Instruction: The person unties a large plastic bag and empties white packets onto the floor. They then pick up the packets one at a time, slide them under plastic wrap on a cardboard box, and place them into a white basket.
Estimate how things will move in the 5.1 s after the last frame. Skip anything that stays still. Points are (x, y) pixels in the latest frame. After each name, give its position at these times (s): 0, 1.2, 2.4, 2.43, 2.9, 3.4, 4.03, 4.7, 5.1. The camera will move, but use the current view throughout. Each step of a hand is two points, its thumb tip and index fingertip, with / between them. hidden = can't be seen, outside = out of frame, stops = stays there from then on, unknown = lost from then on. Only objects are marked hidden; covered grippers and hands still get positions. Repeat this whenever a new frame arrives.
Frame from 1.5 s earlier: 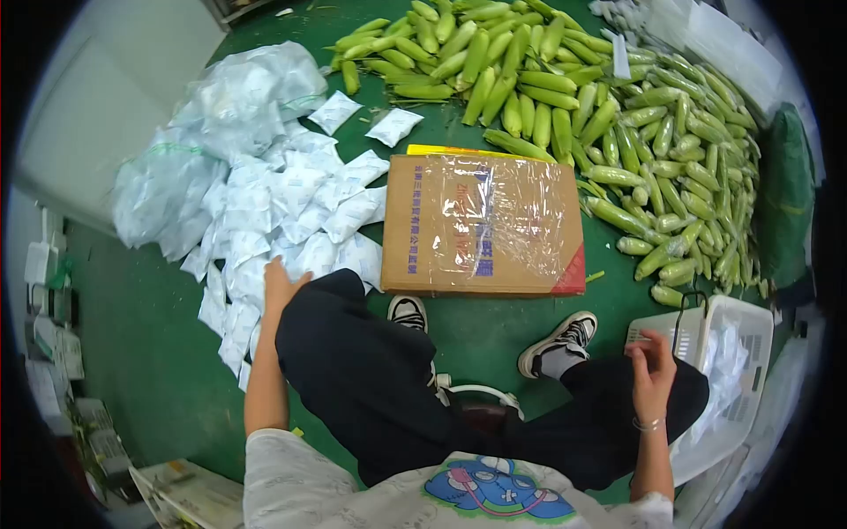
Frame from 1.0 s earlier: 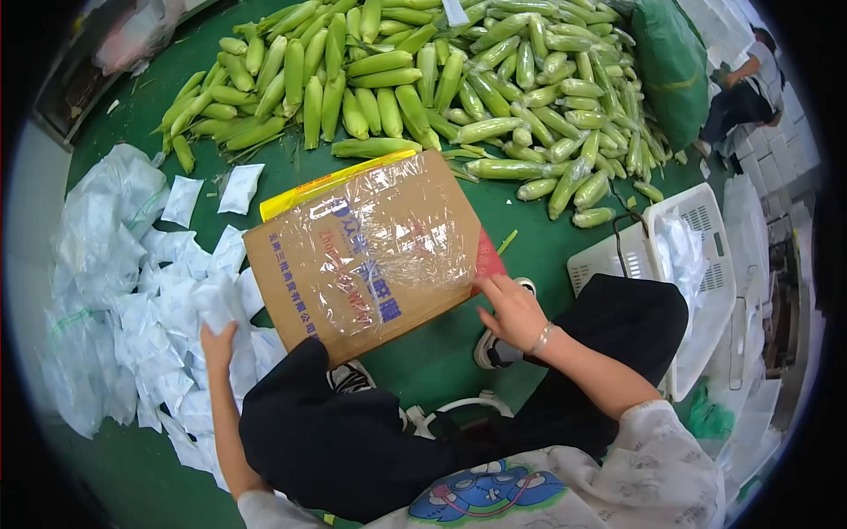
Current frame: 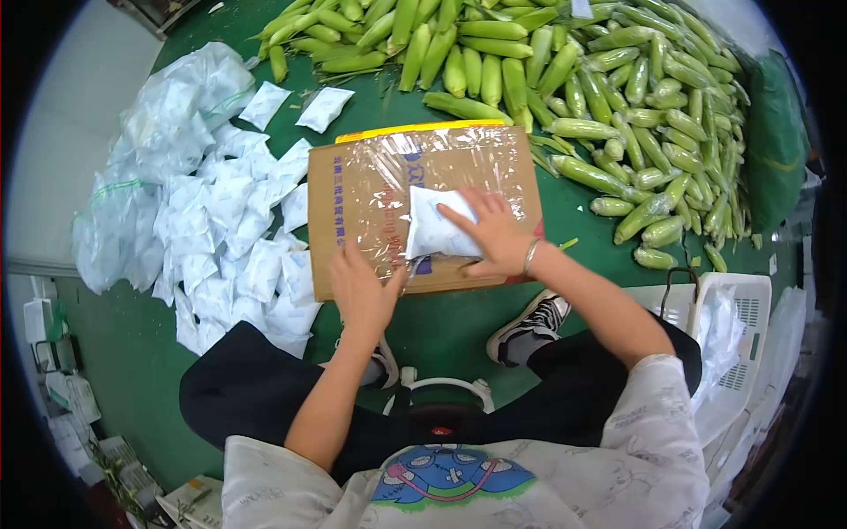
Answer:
white packet: (442, 222) (456, 272) (468, 408) (471, 432) (462, 382) (539, 408) hidden hidden hidden
white packet: hidden hidden hidden hidden hidden (257, 333) (298, 264) (308, 304) (413, 209)
clear plastic wrap: (423, 192) (447, 200) (433, 206) (434, 203) (431, 198) (431, 198) (431, 198) (431, 198) (421, 205)
left hand: (398, 270)/(355, 240) (422, 283)/(443, 242) (502, 406)/(504, 415) (504, 414)/(507, 423) (436, 386)/(401, 356) (562, 378)/(552, 392) (311, 274)/(290, 273) (292, 331)/(270, 296) (369, 253)/(353, 250)
right hand: (465, 264)/(448, 201) (480, 252)/(473, 250) (434, 268)/(415, 235) (434, 275)/(420, 241) (491, 327)/(493, 333) (582, 370)/(580, 378) (514, 293)/(517, 273) (370, 354)/(338, 287) (450, 239)/(447, 167)

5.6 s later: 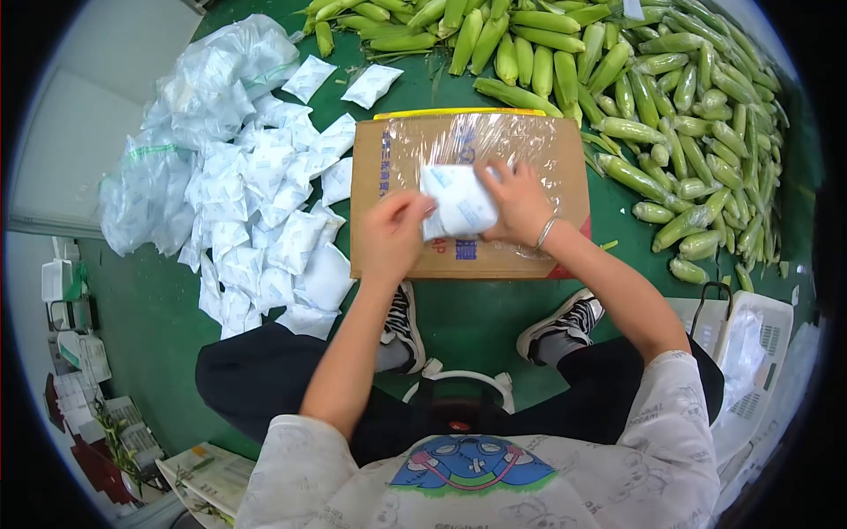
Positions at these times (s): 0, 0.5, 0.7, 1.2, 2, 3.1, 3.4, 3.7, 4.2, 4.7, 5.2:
white packet: (458, 201) (484, 192) (483, 204) (466, 292) (486, 300) (606, 480) hidden (758, 383) hidden hidden hidden
white packet: hidden hidden hidden hidden hidden hidden hidden hidden (247, 343) (304, 325) (490, 129)
clear plastic wrap: (470, 161) (477, 155) (474, 153) (476, 185) (483, 179) (478, 174) (478, 174) (478, 174) (478, 174) (478, 174) (462, 193)
left hand: (426, 206)/(426, 199) (451, 207)/(471, 167) (448, 214)/(462, 182) (477, 298)/(472, 286) (512, 262)/(512, 270) (610, 440)/(599, 440) (720, 498)/(732, 473) (622, 297)/(615, 292) (274, 334)/(258, 330) (315, 330)/(298, 330) (495, 135)/(509, 101)
right hand: (490, 231)/(483, 172) (505, 256)/(527, 210) (584, 228)/(586, 221) (514, 313)/(501, 269) (473, 222)/(454, 196) (550, 517)/(563, 512) unknown

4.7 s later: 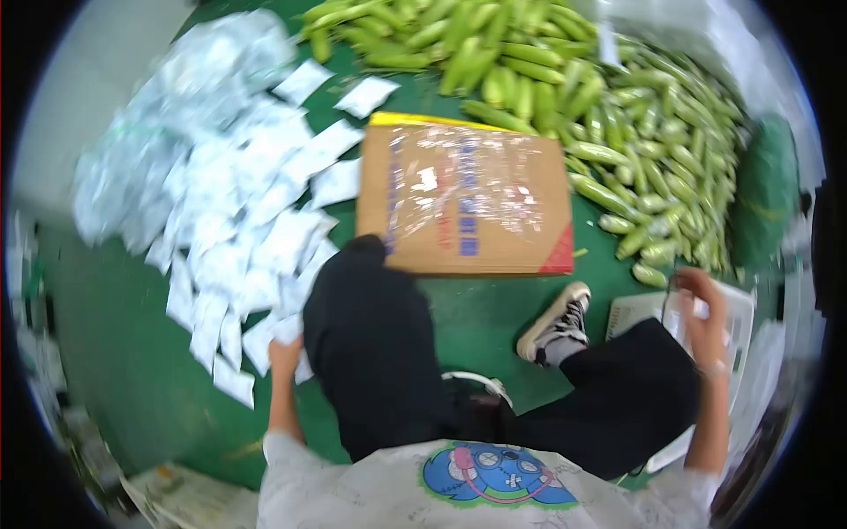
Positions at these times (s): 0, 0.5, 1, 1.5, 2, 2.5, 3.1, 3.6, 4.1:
white packet: (287, 331) (509, 138) (497, 175) (493, 172) (502, 188) (516, 240) (512, 220) (497, 356) (513, 328)
clear plastic wrap: (470, 188) (455, 201) (489, 150) (448, 173) (473, 155) (479, 179) (480, 176) (478, 183) (484, 189)
left hand: (300, 335)/(280, 336) (509, 144)/(518, 118) (504, 177)/(510, 153) (421, 215)/(419, 233) (472, 205)/(498, 171) (480, 261)/(491, 225) (511, 251)/(503, 209) (532, 343)/(527, 357) (467, 308)/(461, 293)
right hand: (682, 301)/(686, 275) (540, 230)/(539, 223) (516, 180)/(517, 163) (503, 218)/(501, 150) (499, 217)/(482, 174) (530, 213)/(528, 209) (528, 240)/(501, 229) (484, 223)/(467, 204) (528, 273)/(530, 280)

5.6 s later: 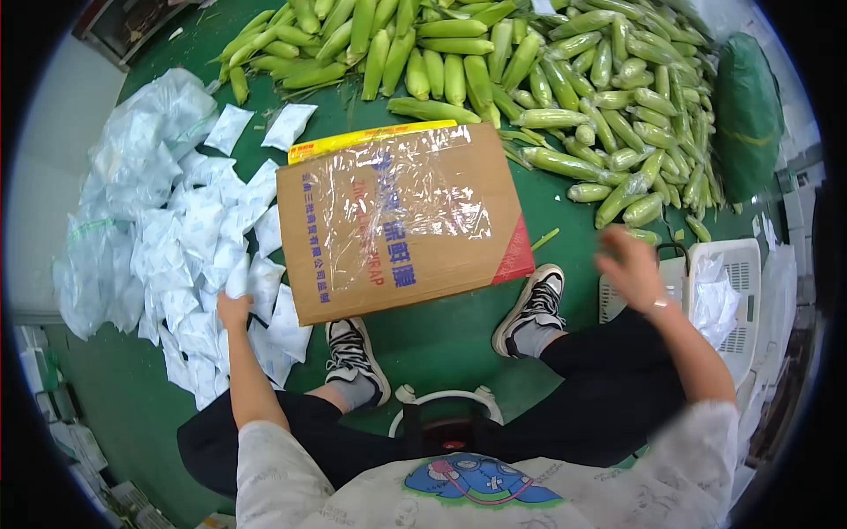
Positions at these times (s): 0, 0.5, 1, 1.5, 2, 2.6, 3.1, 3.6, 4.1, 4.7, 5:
white packet: (237, 279) (427, 172) (412, 210) (421, 237) (440, 265) (436, 295) (445, 340) (473, 384) (480, 383) (735, 326) (721, 288)
clear plastic wrap: (404, 209) (415, 196) (373, 200) (404, 174) (402, 190) (393, 204) (396, 208) (399, 215) stops
left hand: (249, 303)/(225, 289) (399, 199)/(402, 149) (381, 272)/(338, 242) (423, 249)/(420, 219) (418, 290)/(425, 248) (441, 305)/(414, 265) (466, 304)/(454, 317) (457, 356)/(492, 366) (489, 315)/(511, 324) (704, 389)/(729, 360) (246, 254)/(223, 256)
right hand: (603, 257)/(606, 237) (505, 231)/(504, 223) (449, 241)/(407, 189) (439, 261)/(405, 207) (470, 186)/(469, 185) (468, 312)/(443, 288) (417, 246)/(404, 239) (495, 321)/(491, 322) (472, 429)/(493, 404) (769, 295)/(759, 288) (737, 259)/(735, 258)

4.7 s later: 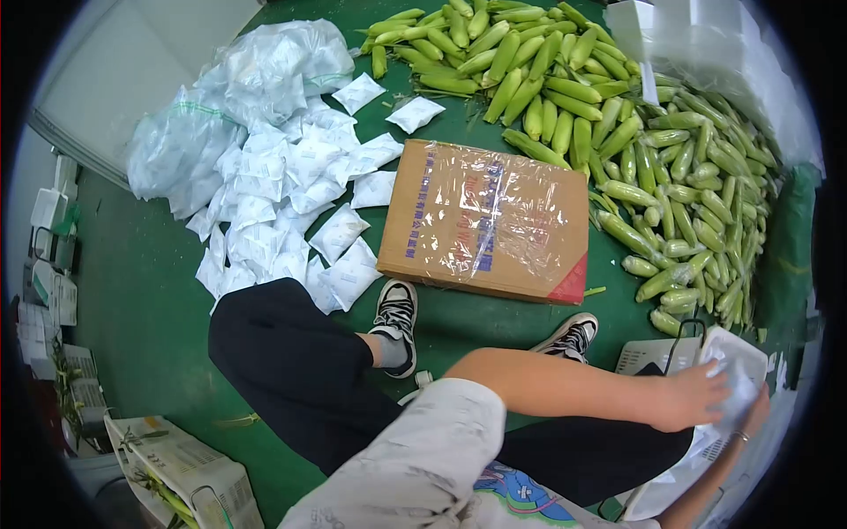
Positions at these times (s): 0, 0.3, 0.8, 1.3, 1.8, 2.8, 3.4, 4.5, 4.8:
white packet: (339, 231) (339, 231) (347, 208) (544, 239) (509, 244) (505, 244) (465, 291) (499, 256) (497, 273)
clear plastic wrap: (492, 216) (492, 216) (494, 214) (499, 197) (480, 203) (499, 200) (491, 209) (493, 201) (496, 197)
left hand: (699, 417)/(724, 392) (353, 193)/(331, 184) (363, 199)/(332, 201) (523, 272)/(533, 220) (457, 289)/(426, 289) (511, 258)/(528, 237) (492, 275)/(496, 275) (493, 275)/(494, 228) (511, 247)/(499, 240)
right hand: (765, 385)/(758, 381) (746, 358)/(744, 358) (555, 273)/(557, 251) (576, 232)/(575, 231) (541, 276)/(522, 220) (538, 284)/(534, 236) (504, 302)/(503, 274) (505, 255)/(494, 246) (498, 226)/(484, 229)

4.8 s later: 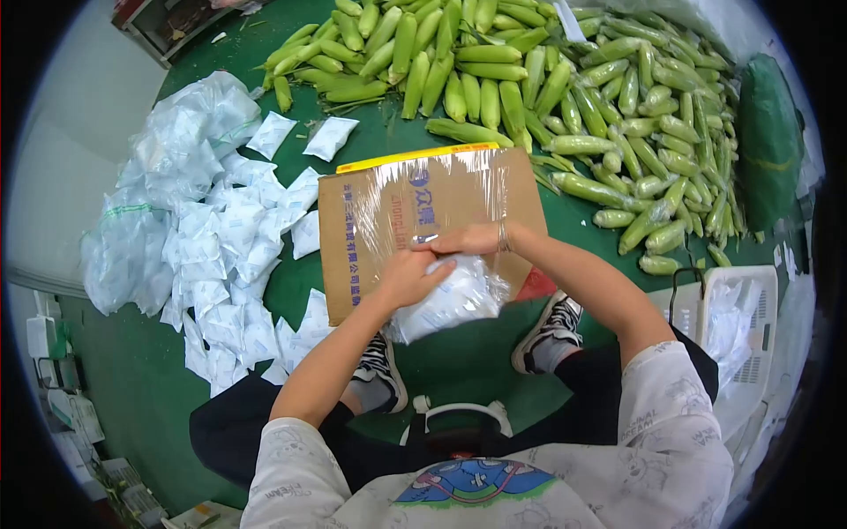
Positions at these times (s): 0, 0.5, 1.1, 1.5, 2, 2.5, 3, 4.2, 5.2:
white packet: (447, 299) (457, 401) (509, 409) (615, 383) hidden hidden hidden hidden hidden
white packet: (315, 324) (315, 324) (315, 324) (315, 324) (322, 317) (337, 190) (456, 228) (459, 243) (464, 329)
clear plastic wrap: (430, 205) (430, 224) (430, 224) (430, 224) (430, 224) (431, 220) (431, 188) (416, 194) (439, 209)
left hand: (453, 267)/(441, 259) (480, 383)/(510, 387) (480, 393)/(490, 388) (595, 422)/(599, 376) (340, 350)/(301, 312) (362, 232)/(309, 191) (431, 262)/(454, 198) (454, 259)/(450, 220) (471, 300)/(460, 313)
right hand: (433, 247)/(422, 251) (466, 364)/(451, 351) (443, 444)/(443, 437) (636, 316)/(635, 329) (716, 279)/(714, 281) (505, 279)/(502, 265) (470, 217)/(466, 210) (475, 258)/(468, 194) (438, 253)/(426, 253)

